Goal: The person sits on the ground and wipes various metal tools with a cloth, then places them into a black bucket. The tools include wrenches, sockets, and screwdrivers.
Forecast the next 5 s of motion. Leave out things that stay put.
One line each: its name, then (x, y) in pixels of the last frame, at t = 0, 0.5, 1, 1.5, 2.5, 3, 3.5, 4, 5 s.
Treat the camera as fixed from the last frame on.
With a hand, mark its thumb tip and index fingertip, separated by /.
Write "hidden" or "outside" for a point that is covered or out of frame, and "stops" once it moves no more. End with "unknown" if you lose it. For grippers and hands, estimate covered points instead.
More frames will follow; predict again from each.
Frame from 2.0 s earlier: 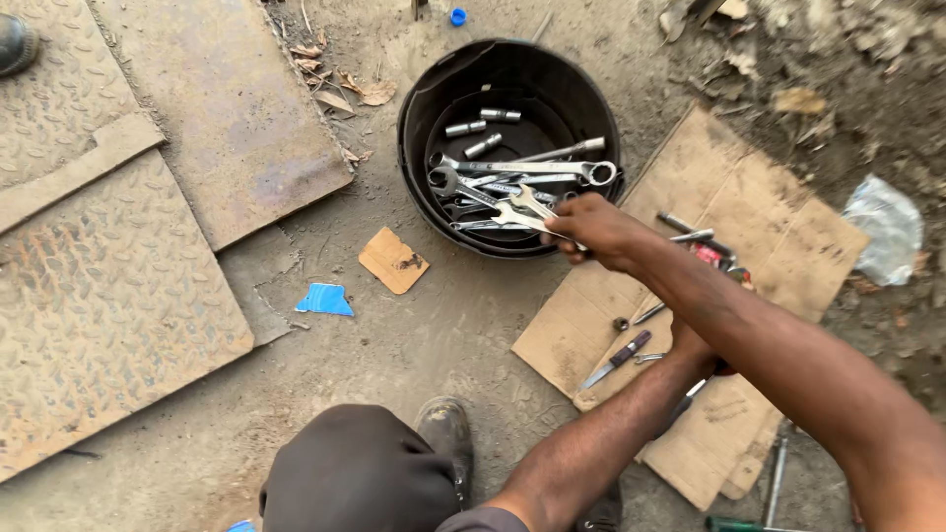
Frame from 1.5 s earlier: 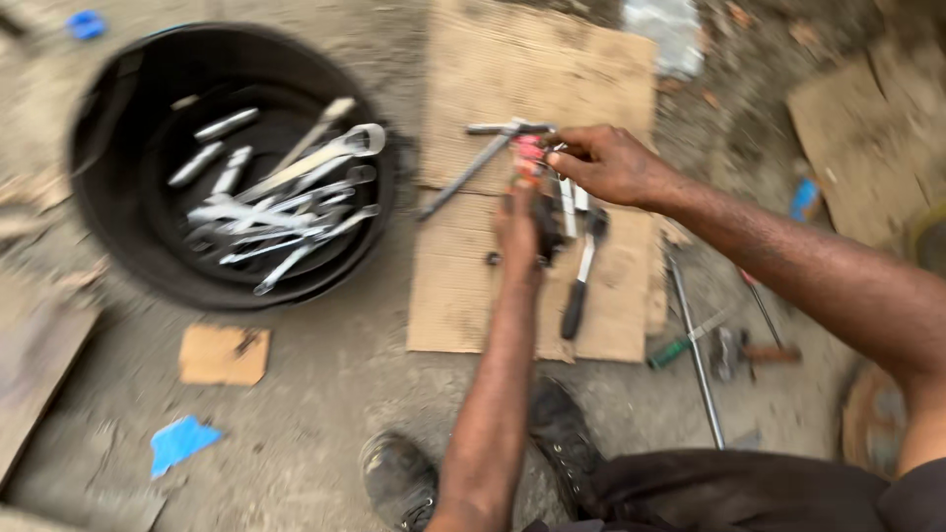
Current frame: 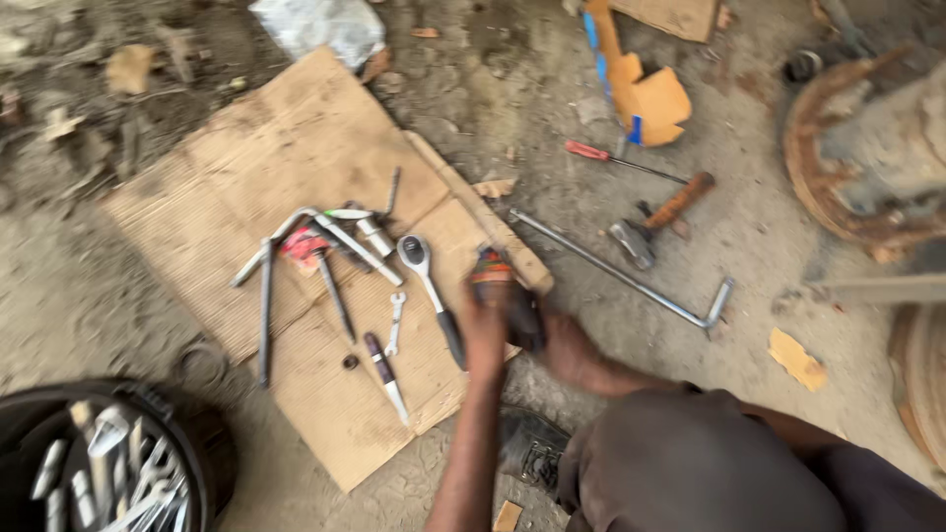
dark floral cloth: (510, 300) (331, 342) (107, 450) (287, 301) (340, 360) (363, 322) (420, 325) (442, 320) (446, 310)
green-handled screwdriver: hidden (461, 352) (410, 358) (251, 200) (163, 429) (140, 450) stops
red-handled screwdriver: (613, 160) (613, 160) (613, 160) (613, 160) (613, 160) (613, 160) (613, 160) (630, 176) (543, 170)
left hand: (500, 280)/(478, 259) (318, 327)/(320, 324) (51, 462)/(99, 440) (253, 324)/(300, 281) (268, 358)/(298, 340) (315, 324)/(352, 307) (382, 303)/(402, 287) (420, 287)/(444, 302) (406, 285)/(440, 276)
right hand: (533, 331)/(529, 309) (457, 413)/(458, 388) (424, 454)/(422, 426) (252, 407)/(247, 362) outside (300, 313)/(307, 294) (635, 181)/(627, 184) (681, 225)/(686, 214) (569, 166)/(560, 161)

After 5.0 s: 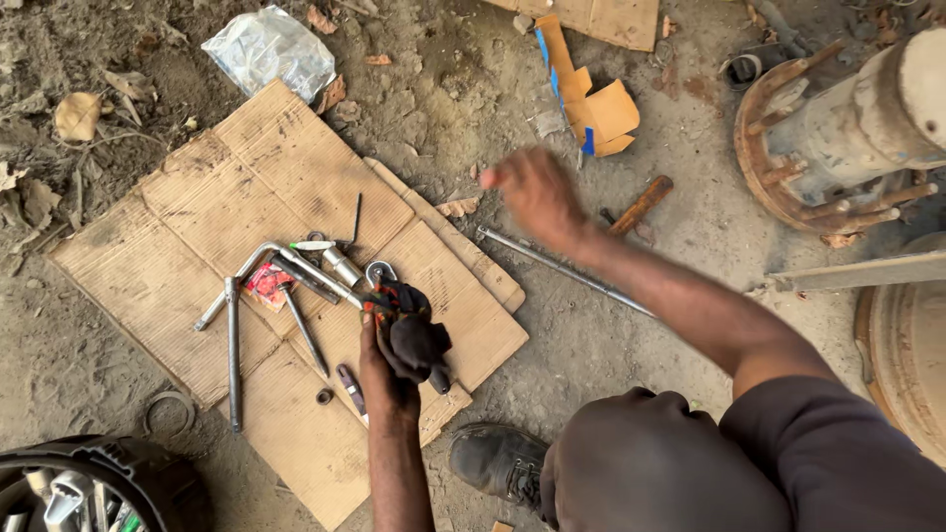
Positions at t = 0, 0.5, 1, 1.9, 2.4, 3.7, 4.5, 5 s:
dark floral cloth: (411, 332) (366, 344) (308, 405) (234, 431) (199, 385) (306, 333) (366, 325) (401, 316)
red-handled screwdriver: (491, 177) (407, 342) (336, 324) (274, 273) (138, 230) (109, 502) stops
left hand: (366, 315)/(400, 300) (342, 325)/(357, 319) (279, 385)/(294, 378) (226, 430)/(203, 395) (125, 422)/(217, 368) (239, 349)/(280, 317) (311, 307)/(346, 285) (355, 307)/(392, 290)
right hand: (511, 172)/(501, 169) (411, 387)/(395, 349) (386, 421)/(385, 406) (340, 406)/(278, 394) (60, 460)/(65, 444) (243, 329)/(250, 317) (633, 199)/(629, 188) (629, 222)/(624, 198)

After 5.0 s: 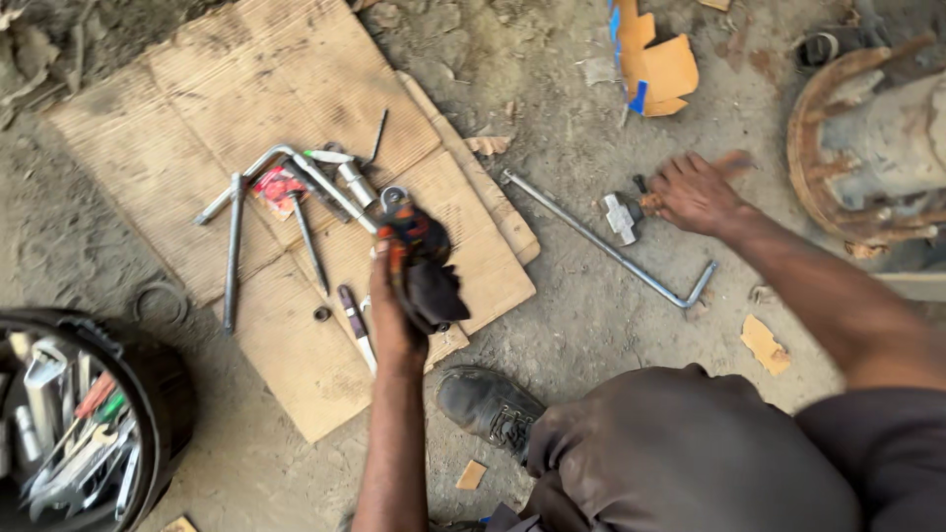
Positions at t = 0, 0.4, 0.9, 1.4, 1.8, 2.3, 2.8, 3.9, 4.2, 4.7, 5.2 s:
dark floral cloth: (423, 269) (504, 271) (414, 345) (221, 368) (80, 420) (177, 354) (184, 307) (314, 272) (397, 253) (344, 329) (273, 341)
wooden-handled hammer: (658, 198) (562, 262) (489, 294) (357, 254) (183, 282) outside outside stops
long L-shaped steel bar: (606, 247) (606, 247) (606, 247) (606, 247) (606, 247) (606, 247) (606, 247) (573, 256) (572, 244) (387, 335) (70, 439)
left hand: (378, 250)/(415, 240) (490, 263)/(461, 242) (375, 311)/(390, 290) (172, 413)/(167, 378) (68, 453)/(83, 430) (136, 366)/(160, 339) (157, 339)/(185, 317) (263, 272)/(277, 246) (342, 256)/(374, 249) (284, 334)/(286, 315) (211, 355)/(228, 316)
right hand: (655, 213)/(655, 188) (550, 281)/(557, 279) (469, 353)/(470, 333) (268, 285)/(316, 327) (49, 450)/(99, 426) outside outside (589, 276)/(600, 263) (592, 266)/(603, 258) (455, 342)/(454, 331) (205, 374)/(266, 358)

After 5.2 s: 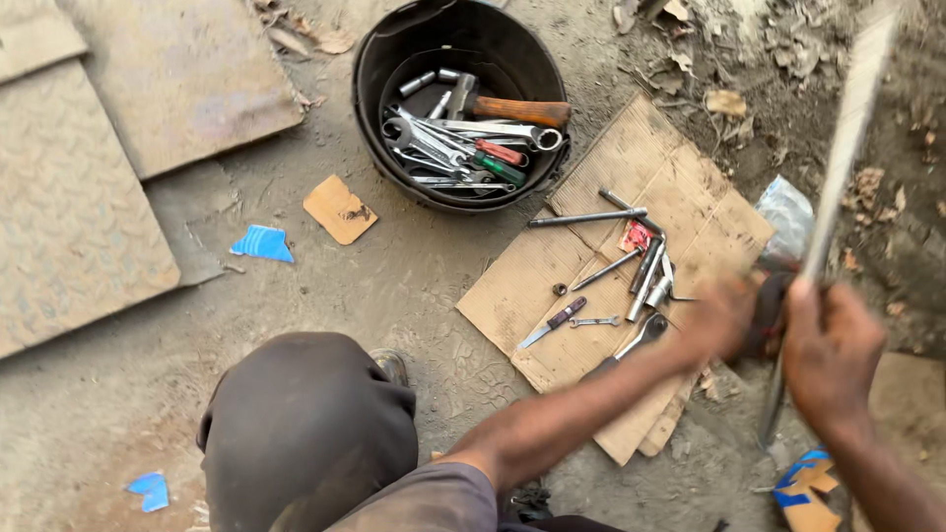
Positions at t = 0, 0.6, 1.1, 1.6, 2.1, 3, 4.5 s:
dark floral cloth: (766, 310) (658, 277) (674, 290) (706, 331) (742, 364) hidden (757, 309)
long L-shaped steel bar: (820, 244) (630, 170) (466, 146) (533, 178) stops
short thin extension bar: (605, 270) (605, 270) (605, 270) (605, 270) (620, 262) (523, 124) hidden
long thick extension bar: (587, 217) (587, 217) (587, 217) (587, 217) (587, 217) (587, 217) (706, 325)
left hand: (758, 278)/(767, 279) (644, 266)/(633, 281) (663, 317)/(642, 292) (703, 313)/(689, 321) (632, 291)/(632, 277) (584, 148)/(584, 153) (708, 334)/(700, 324)
right hand: (804, 288)/(796, 316) (613, 147)/(605, 148) (493, 175)/(482, 152) (716, 287)/(716, 280) (779, 342)/(751, 338) unknown

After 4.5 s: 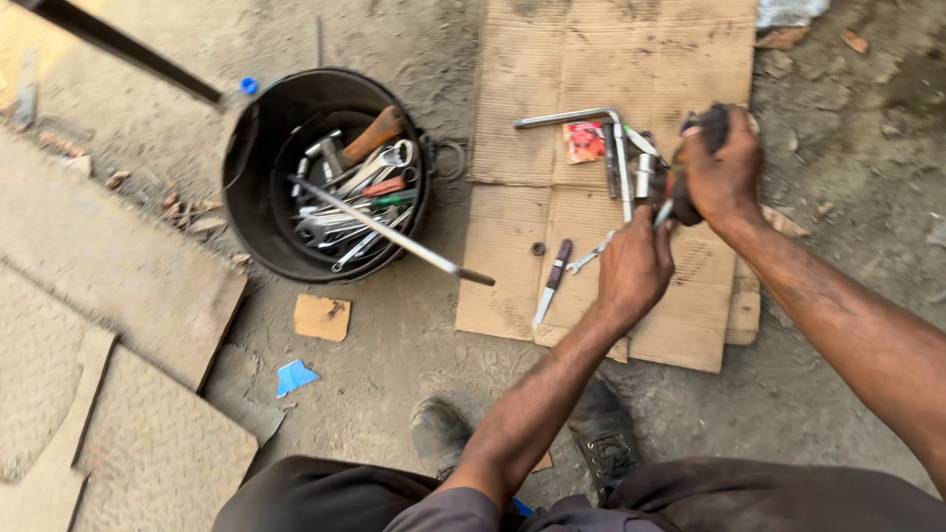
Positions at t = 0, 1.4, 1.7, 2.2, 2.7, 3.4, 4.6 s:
dark floral cloth: (701, 160) (636, 254) (695, 204) (732, 189) (710, 189) (752, 110) (703, 229)
long thick extension bar: (665, 211) (339, 207) (323, 206) stops
L-shaped chrome socket wrench: (612, 114) (612, 114) (612, 114) (602, 113) (619, 110) (803, 210) (626, 189)
left hand: (662, 229)/(651, 221) (364, 187)/(358, 177) (508, 154)/(485, 134) (624, 193)/(610, 187) (633, 173)/(615, 176) (663, 293)/(663, 267) (624, 248)/(610, 231)
right hand: (687, 131)/(703, 119) (613, 225)/(614, 240) (708, 156)/(690, 175) (745, 155)/(737, 159) (723, 157)/(715, 157) (727, 104)/(724, 89) (673, 210)/(675, 202)

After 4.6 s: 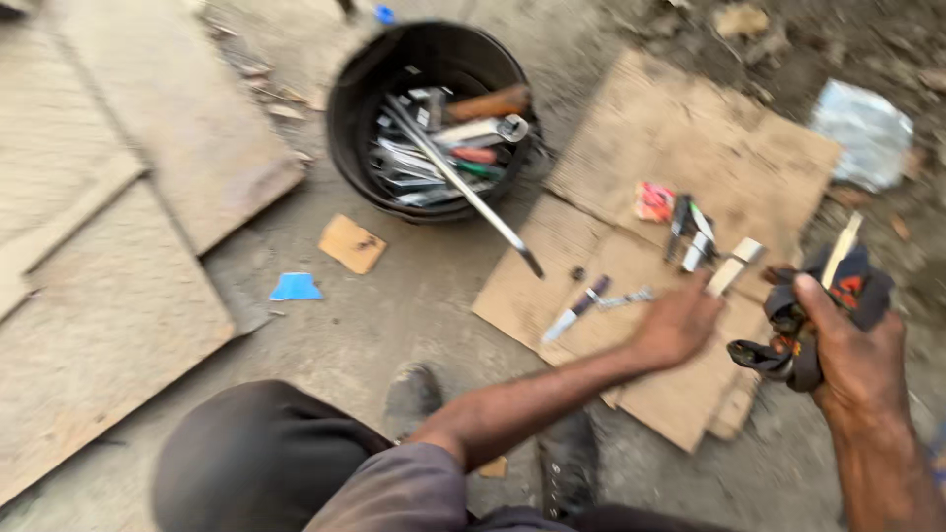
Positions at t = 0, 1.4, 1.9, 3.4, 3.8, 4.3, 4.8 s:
dark floral cloth: (817, 313) (610, 203) (648, 210) (816, 332) (813, 331) (775, 321) (811, 338)
L-shaped chrome socket wrench: (743, 256) (580, 224) (461, 204) (458, 157) stops
large chrome socket: (696, 251) hidden hidden hidden (708, 259) (738, 317) (765, 325)
left hand: (720, 305)/(709, 287) (567, 144)/(584, 158) (433, 150)/(419, 151) (736, 247)/(764, 217) (725, 262)/(764, 212) (789, 340)/(818, 231) (788, 359)/(841, 233)
right hand: (798, 285)/(799, 280) (593, 183)/(595, 196) (646, 179)/(646, 155) (892, 327)/(846, 307) (873, 328)/(844, 311) (805, 286)/(769, 286) (851, 290)/(806, 291)

